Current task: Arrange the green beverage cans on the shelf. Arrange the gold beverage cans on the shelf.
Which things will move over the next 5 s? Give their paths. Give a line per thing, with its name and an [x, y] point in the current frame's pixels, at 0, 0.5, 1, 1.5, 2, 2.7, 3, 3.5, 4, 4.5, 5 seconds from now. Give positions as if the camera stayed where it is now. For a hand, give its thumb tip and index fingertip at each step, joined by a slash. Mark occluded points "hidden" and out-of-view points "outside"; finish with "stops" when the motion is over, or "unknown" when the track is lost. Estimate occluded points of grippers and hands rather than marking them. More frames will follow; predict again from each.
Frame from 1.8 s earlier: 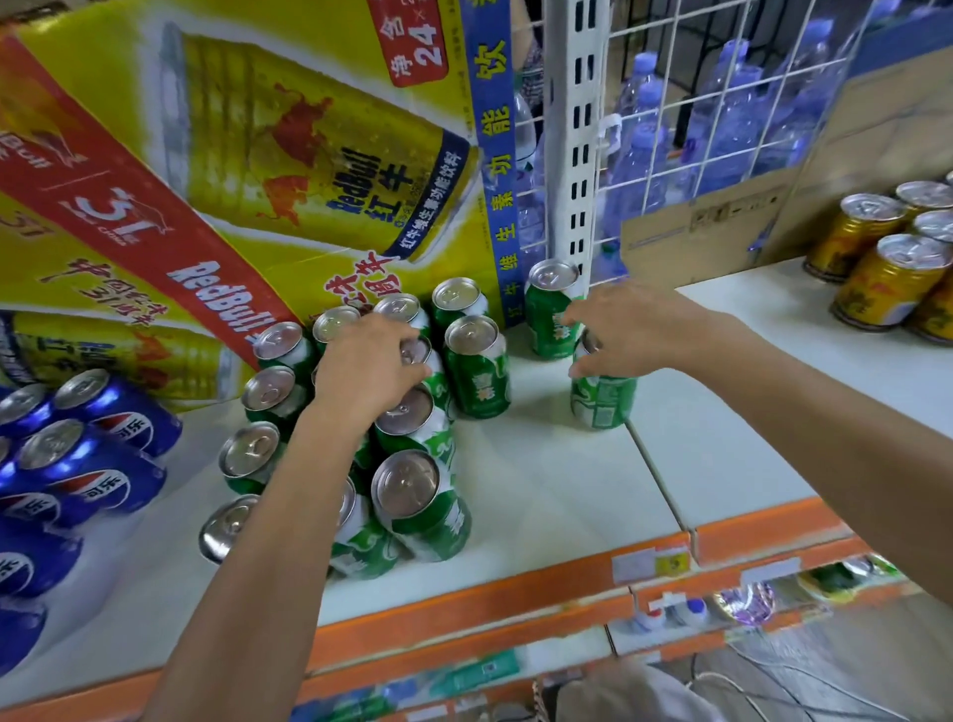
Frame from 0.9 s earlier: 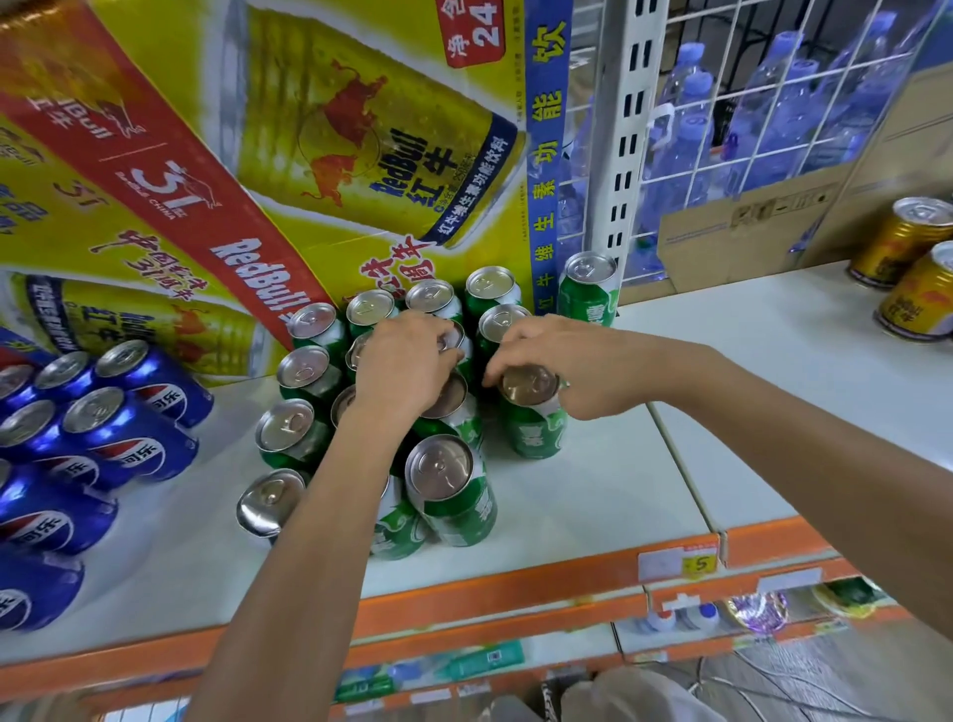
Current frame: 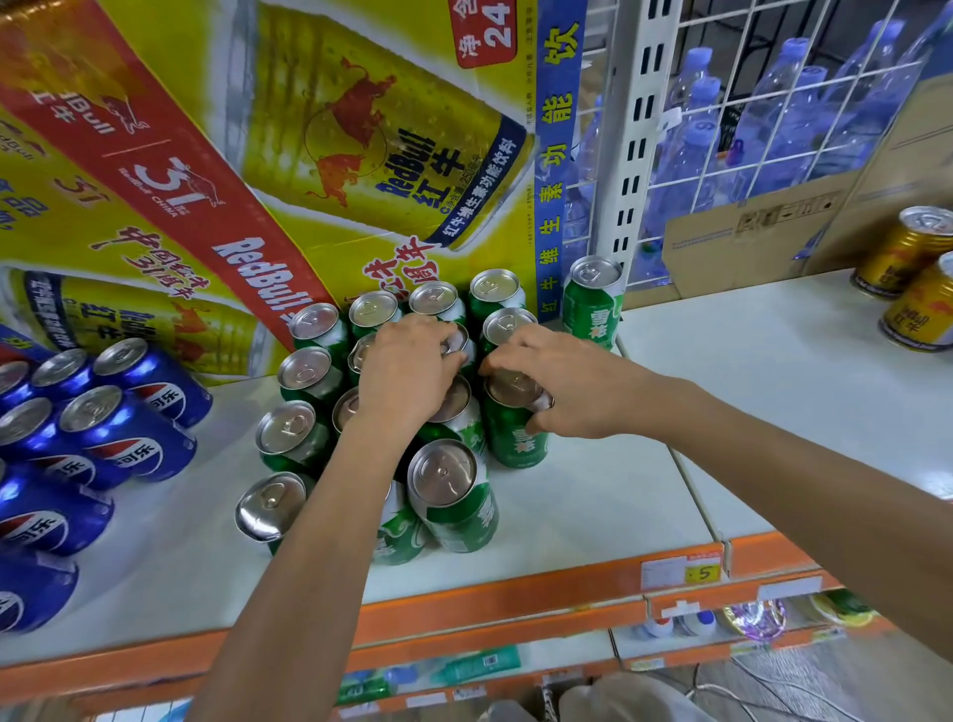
green soda can: [593, 299] [591, 313] [592, 312] [617, 415] [540, 475] [533, 477] stops
gold Red Bull can: [922, 305] [922, 305] [922, 305] [922, 305] [922, 305] [922, 305] [922, 305] [922, 305] [922, 305] [922, 305] [950, 302]
left hand: [465, 350]/[456, 343] [526, 375]/[519, 358] [524, 381]/[517, 365] [495, 419]/[489, 396] [468, 473]/[470, 450] [458, 482]/[463, 481] [512, 474]/[522, 457] [780, 443]/[779, 422] [898, 397]/[882, 339] [923, 358]/[894, 292] outside/[919, 281]
right hand: [525, 424]/[482, 364] [571, 306]/[571, 257] [601, 320]/[584, 270] [622, 424]/[598, 369] [546, 500]/[530, 448] [538, 500]/[515, 447] [591, 488]/[569, 433] [843, 478]/[815, 431] outside outside outside/[920, 247]

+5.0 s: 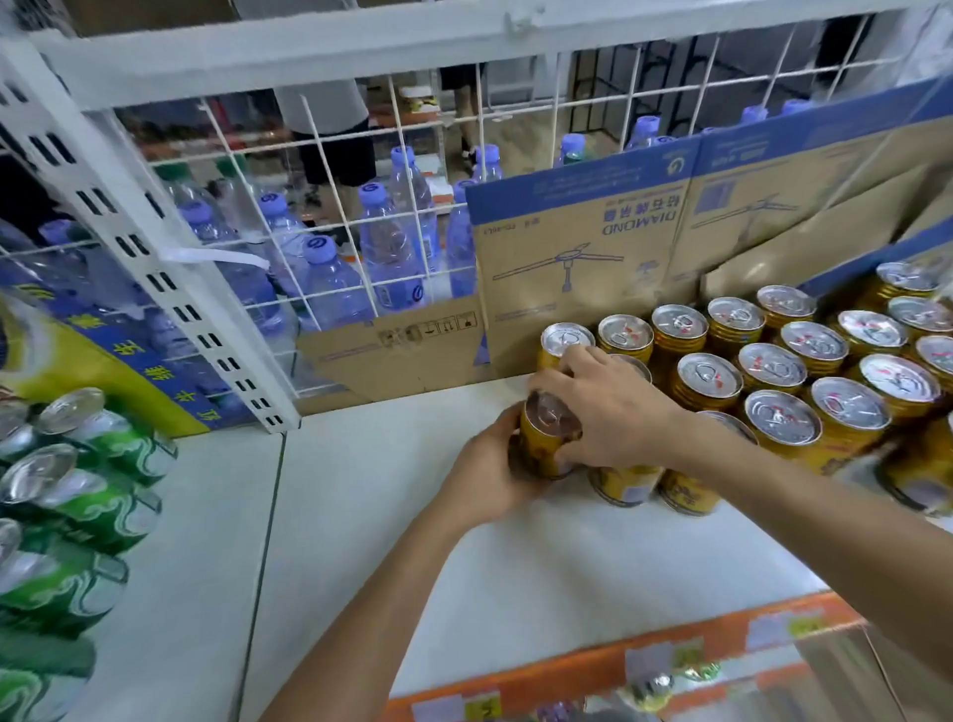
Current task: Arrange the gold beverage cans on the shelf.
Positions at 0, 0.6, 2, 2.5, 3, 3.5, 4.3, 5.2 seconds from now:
gold Red Bull can: [548, 433] [478, 394] [448, 367] stops
gold Red Bull can: [563, 348] [557, 369] [519, 411] [463, 434] [465, 424] [464, 424] [459, 424] [456, 410]
gold Red Bull can: [625, 475] [625, 475] [625, 475] [625, 475] [625, 475] [623, 461] [623, 464] [486, 493]
left hand: [573, 476]/[541, 405] [507, 426]/[459, 397] [463, 443]/[397, 384] [493, 466]/[449, 417] [487, 459]/[440, 420] [485, 476]/[435, 417] [474, 465]/[431, 424] [499, 540]/[466, 483]
right hand: [547, 453]/[524, 375] [549, 345]/[539, 312] [518, 428]/[494, 359] [472, 449]/[435, 381] [539, 438]/[510, 389] [605, 462]/[560, 399] [633, 465]/[572, 404] [518, 487]/[434, 462]

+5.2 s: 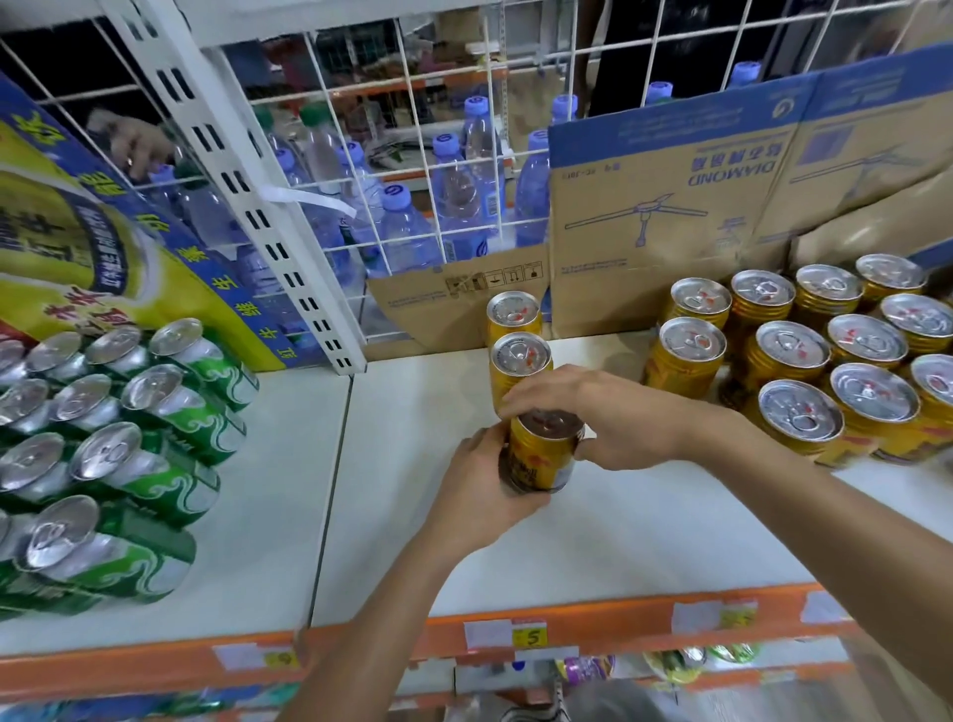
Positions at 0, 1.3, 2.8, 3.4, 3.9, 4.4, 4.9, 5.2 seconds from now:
gold Red Bull can: [542, 447] [524, 435] [526, 430] [526, 429] [538, 438] [529, 420] stops
gold Red Bull can: [683, 360] [683, 360] [683, 360] [683, 360] [691, 371] [664, 477] [555, 534] [537, 524]
left hand: [553, 490]/[524, 434] [543, 480]/[505, 413] [550, 484]/[507, 378] [529, 469]/[504, 402] [537, 411]/[549, 390] [535, 465]/[549, 452] [547, 560]/[527, 503] [539, 550]/[519, 497]
right hand: [577, 440]/[497, 408] [543, 445]/[505, 374] [541, 473]/[541, 352] [546, 463]/[545, 420] [653, 351]/[679, 310] [650, 481]/[597, 435] [562, 535]/[497, 507] [555, 517]/[490, 486]

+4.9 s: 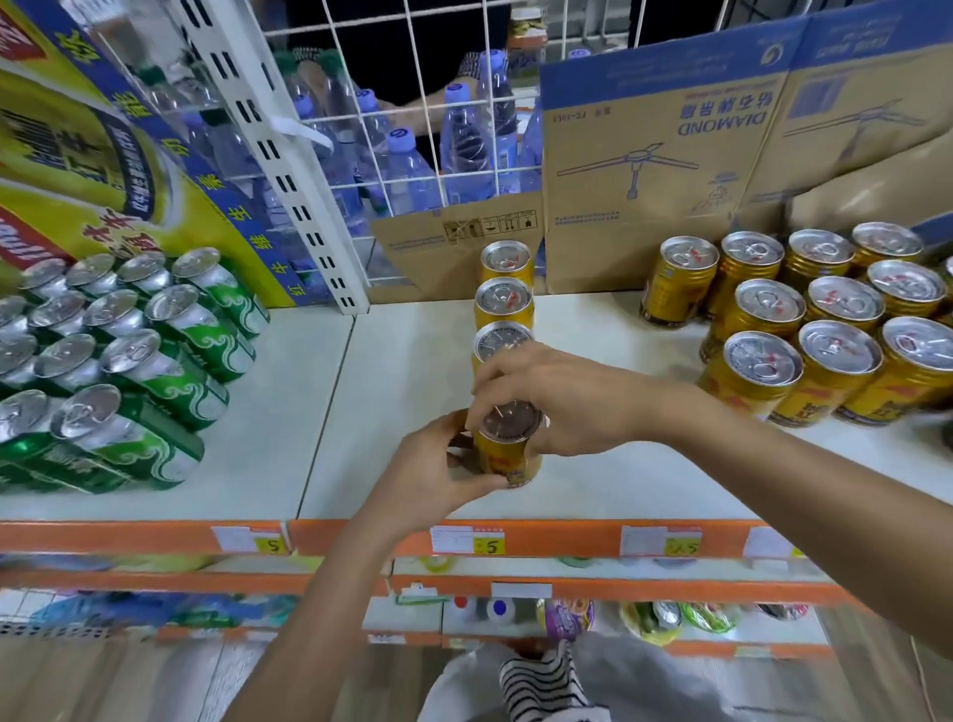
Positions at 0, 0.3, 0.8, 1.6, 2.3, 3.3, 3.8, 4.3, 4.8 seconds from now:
gold Red Bull can: [679, 280] [679, 280] [679, 280] [664, 294] [664, 288] [581, 293] [567, 282] [561, 273] [566, 269]
left hand: [509, 478]/[495, 427] [503, 470]/[490, 423] [501, 470]/[485, 410] [514, 283]/[527, 257] [505, 276]/[526, 242] [507, 273]/[521, 237] stops
right hand: [521, 451]/[463, 421] [515, 435]/[460, 404] [513, 435]/[466, 383] [645, 280]/[637, 249] [679, 274]/[649, 236] [579, 298]/[560, 265] [593, 273]/[551, 247] [587, 277]/[561, 256] [594, 276]/[562, 253]

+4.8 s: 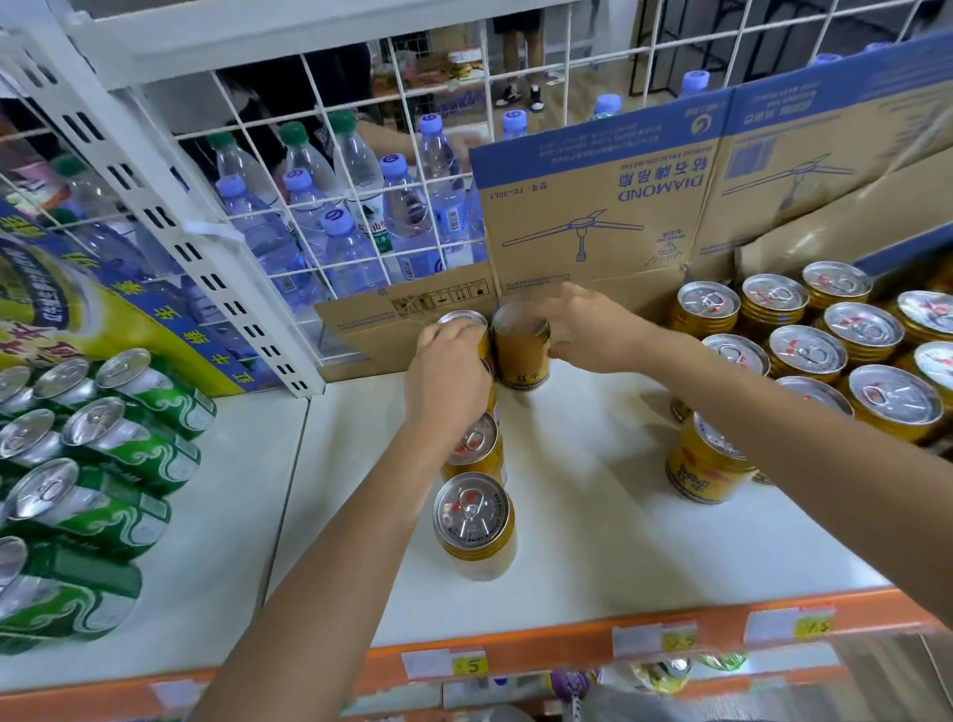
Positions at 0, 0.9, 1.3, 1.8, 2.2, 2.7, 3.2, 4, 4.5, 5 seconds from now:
gold Red Bull can: [521, 345] [520, 326] stops
gold Red Bull can: [730, 359] [595, 384] [538, 398] [527, 392] [529, 392] [532, 377] stops
gold Red Bull can: [710, 457] [710, 457] [710, 457] [710, 457] [710, 457] [716, 461] [567, 452] [534, 455] [537, 451] [540, 444]
gold Red Bull can: [810, 402] [810, 402] [810, 402] [810, 402] [810, 402] [810, 402] [810, 402] [810, 402] [810, 402] [798, 434]
left hand: [467, 350]/[478, 305] [465, 353]/[502, 317] [467, 352]/[492, 308] [470, 348]/[493, 310] [474, 345]/[494, 317] [525, 394]/[537, 367] [477, 420]/[488, 397] [475, 414]/[487, 391] [474, 417]/[486, 393] [627, 422]/[626, 389]
right hand: [552, 344]/[518, 321] [585, 398]/[584, 339] [549, 402]/[514, 350] [542, 390]/[504, 357] [549, 398]/[515, 360] [675, 465]/[648, 391] [579, 455]/[533, 396] [567, 460]/[510, 433] [563, 465]/[516, 441] [749, 395]/[777, 341]

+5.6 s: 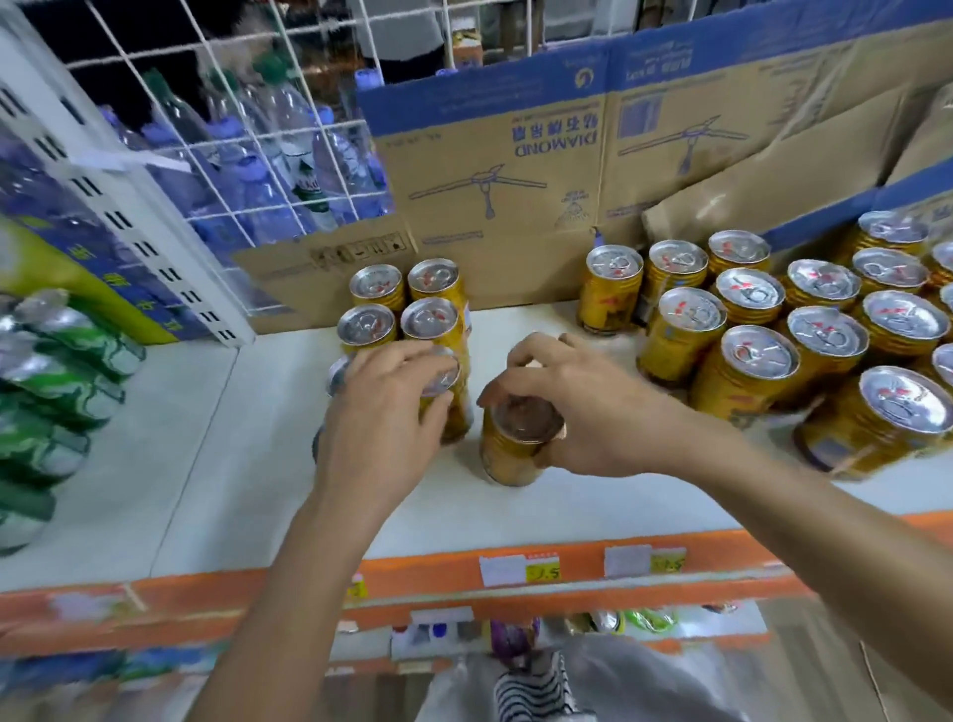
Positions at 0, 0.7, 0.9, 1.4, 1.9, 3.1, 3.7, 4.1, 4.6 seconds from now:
gold Red Bull can: [518, 435] [427, 459] stops
gold Red Bull can: [609, 287] [609, 287] [609, 287] [595, 295] [489, 293] [490, 291] [490, 281] stops
gold Red Bull can: [681, 333] [681, 333] [681, 333] [681, 333] [681, 333] [681, 333] [668, 342] [521, 326] [495, 330]
left hand: [441, 392]/[451, 360] [381, 397]/[383, 374] [432, 345]/[434, 315] [424, 298]/[444, 288] [422, 300]/[451, 257] [429, 298]/[448, 251] [474, 326]/[472, 301] [449, 318]/[454, 304] [444, 311]/[450, 289]
right hand: [528, 447]/[470, 394] [424, 456]/[393, 389] [504, 348]/[500, 298] [602, 280]/[580, 248] [513, 290]/[483, 264] [511, 297]/[488, 258] [672, 321]/[650, 305] [515, 336]/[526, 283] [499, 343]/[489, 287]

